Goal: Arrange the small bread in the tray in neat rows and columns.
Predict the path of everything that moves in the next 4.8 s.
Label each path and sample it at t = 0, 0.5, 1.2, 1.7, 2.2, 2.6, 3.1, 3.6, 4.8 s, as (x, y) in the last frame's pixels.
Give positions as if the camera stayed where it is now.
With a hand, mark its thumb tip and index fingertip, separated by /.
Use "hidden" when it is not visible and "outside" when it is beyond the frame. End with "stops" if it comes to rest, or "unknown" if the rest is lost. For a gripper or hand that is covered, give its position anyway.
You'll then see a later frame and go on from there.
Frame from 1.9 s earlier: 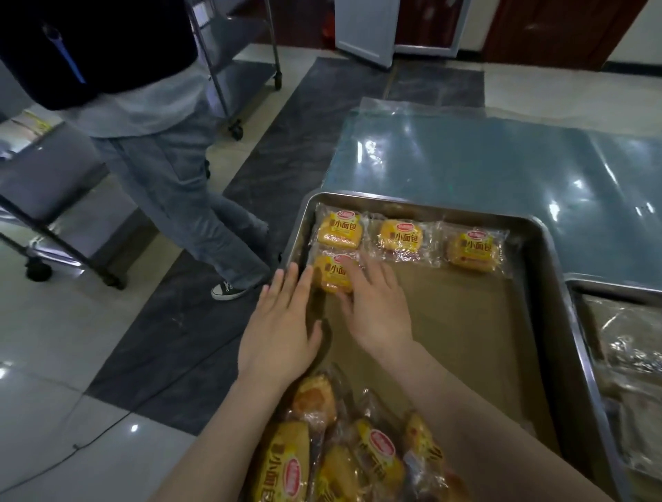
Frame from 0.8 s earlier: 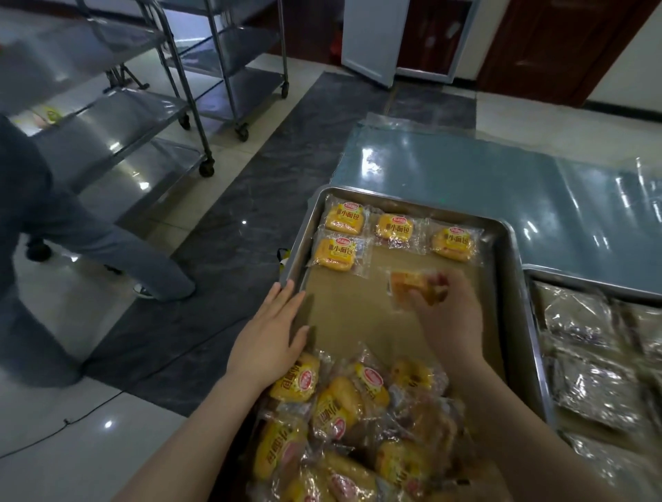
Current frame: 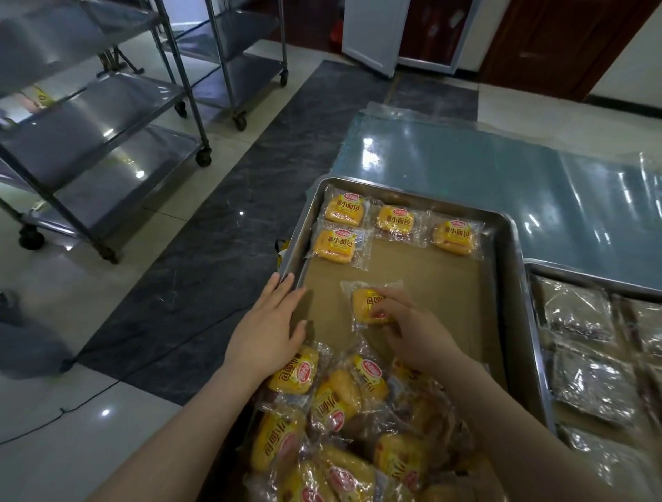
yellow wrapped small bread: (371, 305) (426, 289) (398, 256) stops
yellow wrapped small bread: (405, 370) (405, 370) (405, 370) (420, 371) (415, 345) (436, 352) (468, 358) (463, 316) (464, 272)
yellow wrapped small bread: (295, 371) (295, 371) (295, 371) (295, 371) (295, 371) (295, 371) (295, 371) (295, 371) (308, 368)
left hand: (305, 316)/(304, 280) (307, 316)/(304, 281) (307, 317)/(306, 281) (313, 319)/(311, 283) (396, 354)/(393, 311) (427, 359)/(420, 346) (441, 322)/(438, 313) (384, 327)/(376, 286) (327, 376)/(327, 330)
right hand: (385, 327)/(368, 319) (435, 318)/(415, 293) (387, 290)/(384, 257) (409, 360)/(420, 360) (422, 333)/(446, 327) (466, 335)/(460, 336) (467, 366)/(475, 338) (462, 309)/(468, 276) (460, 403)/(471, 370)

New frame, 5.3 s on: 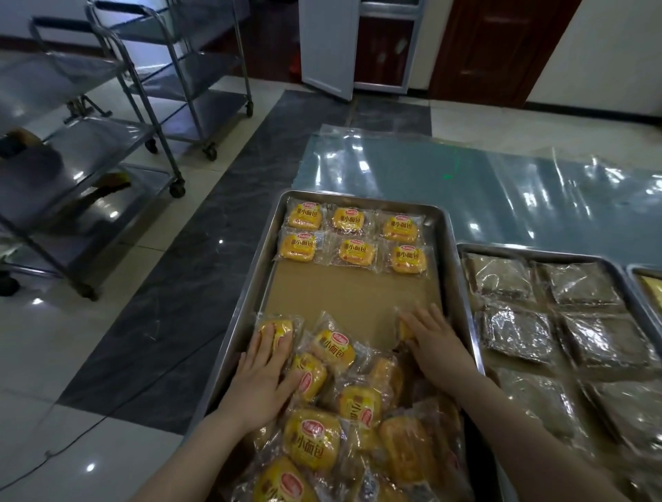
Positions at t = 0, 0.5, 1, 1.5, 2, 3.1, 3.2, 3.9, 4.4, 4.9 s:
yellow wrapped small bread: (275, 334) (293, 303) (296, 293) (294, 283) stops
yellow wrapped small bread: (410, 329) (409, 303) (409, 297) (408, 288) stops
yellow wrapped small bread: (334, 349) (334, 349) (334, 349) (334, 349) (333, 346) (348, 286) stops
yellow wrapped small bread: (307, 376) (307, 376) (307, 376) (307, 376) (307, 376) (295, 336) (300, 334) (279, 356) (287, 357) (286, 342)
yellow wrapped small bread: (385, 378) (385, 378) (385, 378) (385, 378) (385, 378) (385, 378) (385, 378) (389, 372) (400, 355) (413, 341)
left hand: (300, 366)/(284, 325) (294, 320)/(297, 289) (315, 306)/(309, 276) (322, 314)/(320, 283) (329, 342)/(322, 298) (295, 358)/(315, 317) (294, 355)/(323, 320) (287, 342)/(286, 315) (262, 331)/(252, 327) (308, 353)/(302, 312)
right hand: (409, 335)/(399, 304) (405, 310)/(398, 282) (399, 316)/(400, 284) (383, 323)/(390, 288) (327, 339)/(340, 327) (335, 300)/(337, 270) (343, 308)/(342, 278) (382, 377)/(381, 341) (410, 352)/(412, 342) (421, 332)/(428, 329)

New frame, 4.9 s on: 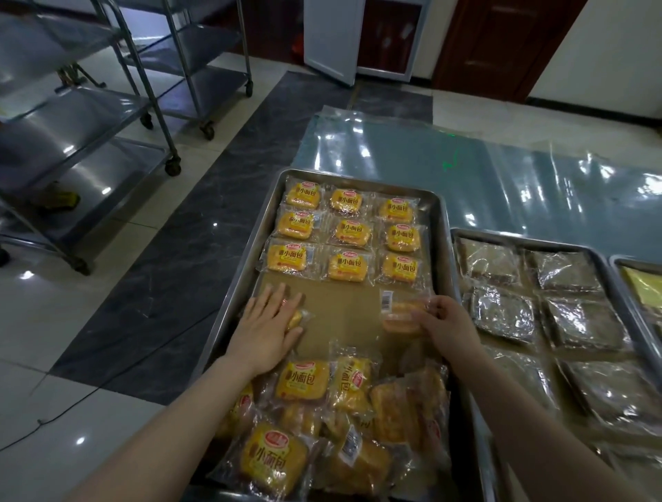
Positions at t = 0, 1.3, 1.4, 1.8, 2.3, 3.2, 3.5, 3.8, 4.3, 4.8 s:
yellow wrapped small bread: (281, 314) (284, 302) stops
yellow wrapped small bread: (403, 316) (346, 308) stops
yellow wrapped small bread: (303, 379) (303, 379) (303, 379) (313, 369) (339, 361) (398, 335) (397, 312) (401, 304) (404, 310) (404, 310)
left hand: (302, 324)/(297, 285) (298, 339)/(311, 301) (300, 337)/(313, 300) (320, 372)/(329, 336) (345, 366)/(345, 345) (376, 310)/(377, 316) (374, 325)/(366, 294) (374, 333)/(367, 297) (345, 373)/(335, 332) (264, 413)/(235, 374)
right hand: (411, 307)/(417, 305) (347, 349)/(339, 298) (348, 345)/(338, 297) (406, 356)/(402, 349) (394, 350)/(389, 333) (394, 350)/(392, 299) (397, 313)/(397, 279) (395, 332)/(380, 294) (387, 348)/(380, 335) (347, 367)/(374, 367)

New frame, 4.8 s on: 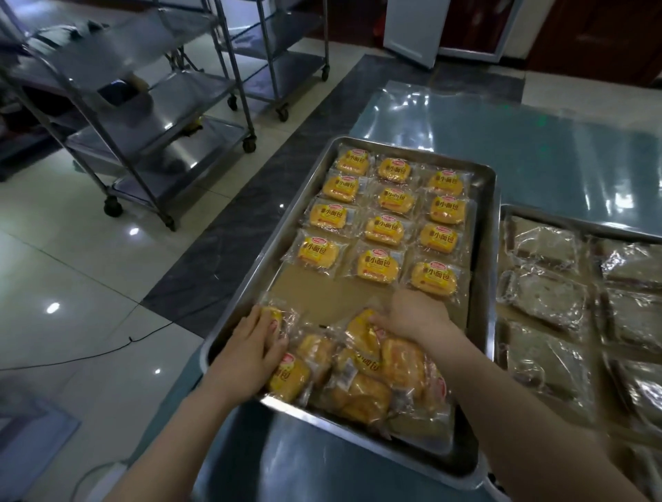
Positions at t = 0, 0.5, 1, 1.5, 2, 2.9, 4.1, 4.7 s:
yellow wrapped small bread: (269, 322) (286, 301) (294, 307) (292, 296) (301, 289) stops
yellow wrapped small bread: (365, 330) (386, 347) (397, 311) (365, 307) stops
yellow wrapped small bread: (288, 376) (288, 376) (288, 376) (288, 376) (288, 376) (269, 338) (278, 347) (275, 338)
yellow wrapped small bread: (316, 352) (316, 352) (316, 352) (316, 352) (316, 352) (316, 352) (318, 366) (347, 344)
left hand: (287, 335)/(268, 302) (299, 310)/(296, 282) (283, 315)/(291, 290) (303, 321)/(307, 284) (321, 326)/(323, 286) (281, 358)/(283, 300) (293, 352)/(297, 306) (303, 347)/(280, 304)
right hand: (366, 315)/(393, 321) (392, 340)/(399, 335) (407, 299)/(386, 290) (352, 317)/(353, 274) (348, 325)/(347, 291) (353, 350)/(349, 361) (336, 378)/(308, 336) (350, 344)/(352, 329)

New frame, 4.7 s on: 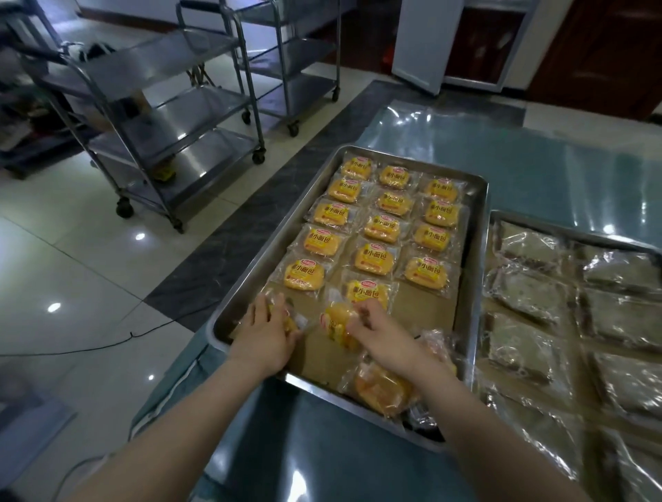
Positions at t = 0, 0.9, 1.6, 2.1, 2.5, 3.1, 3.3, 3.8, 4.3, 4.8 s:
yellow wrapped small bread: (340, 322) (394, 274) (426, 284) (415, 303) (411, 302) (420, 306) stops
yellow wrapped small bread: (382, 387) (382, 387) (382, 387) (382, 387) (382, 387) (352, 372) (337, 339) (311, 288) (317, 315) (344, 313)
left hand: (300, 326)/(281, 287) (323, 297)/(299, 257) (400, 284)/(395, 278) (385, 319)/(380, 277) (362, 314)/(364, 307) (345, 341)/(335, 342) (319, 317)/(311, 324) (267, 299)/(275, 288) (276, 309)/(273, 303) (306, 315)/(306, 309)
right hand: (343, 320)/(346, 309) (399, 296)/(409, 269) (433, 300)/(459, 253) (418, 309)/(437, 261) (427, 330)/(401, 282) (386, 350)/(389, 334) (357, 314)/(360, 331) (299, 309)/(326, 287) (319, 321)/(329, 310) (365, 308)/(371, 309)

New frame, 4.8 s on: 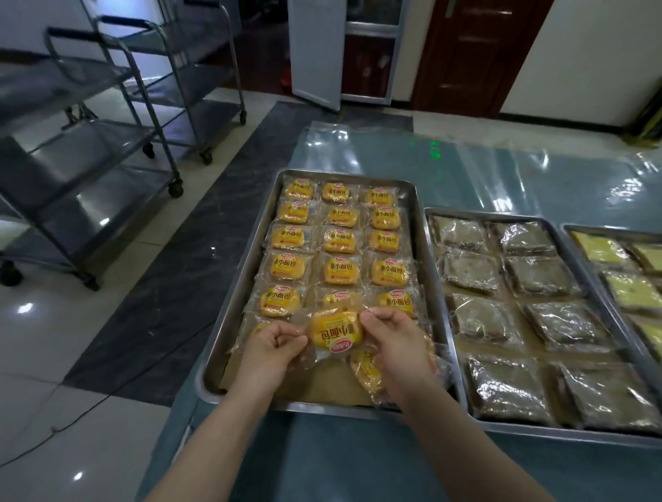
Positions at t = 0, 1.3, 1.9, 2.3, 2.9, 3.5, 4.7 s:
yellow wrapped small bread: (335, 329) (328, 353) (340, 349) (345, 348) (331, 346) stops
yellow wrapped small bread: (368, 371) (368, 371) (384, 345) (401, 316) (334, 316) (266, 368) (262, 360)
left hand: (302, 341)/(302, 335) (299, 370)/(291, 328) (341, 381)/(334, 337) (346, 373)/(341, 331) (294, 320)/(304, 319) (241, 357)/(252, 350) (280, 359)/(246, 333)
right hand: (359, 319)/(365, 318) (338, 336)/(344, 314) (375, 361)/(375, 320) (402, 318)/(396, 300) (331, 325)/(323, 299) (284, 350)/(286, 340) (270, 323)/(263, 302)

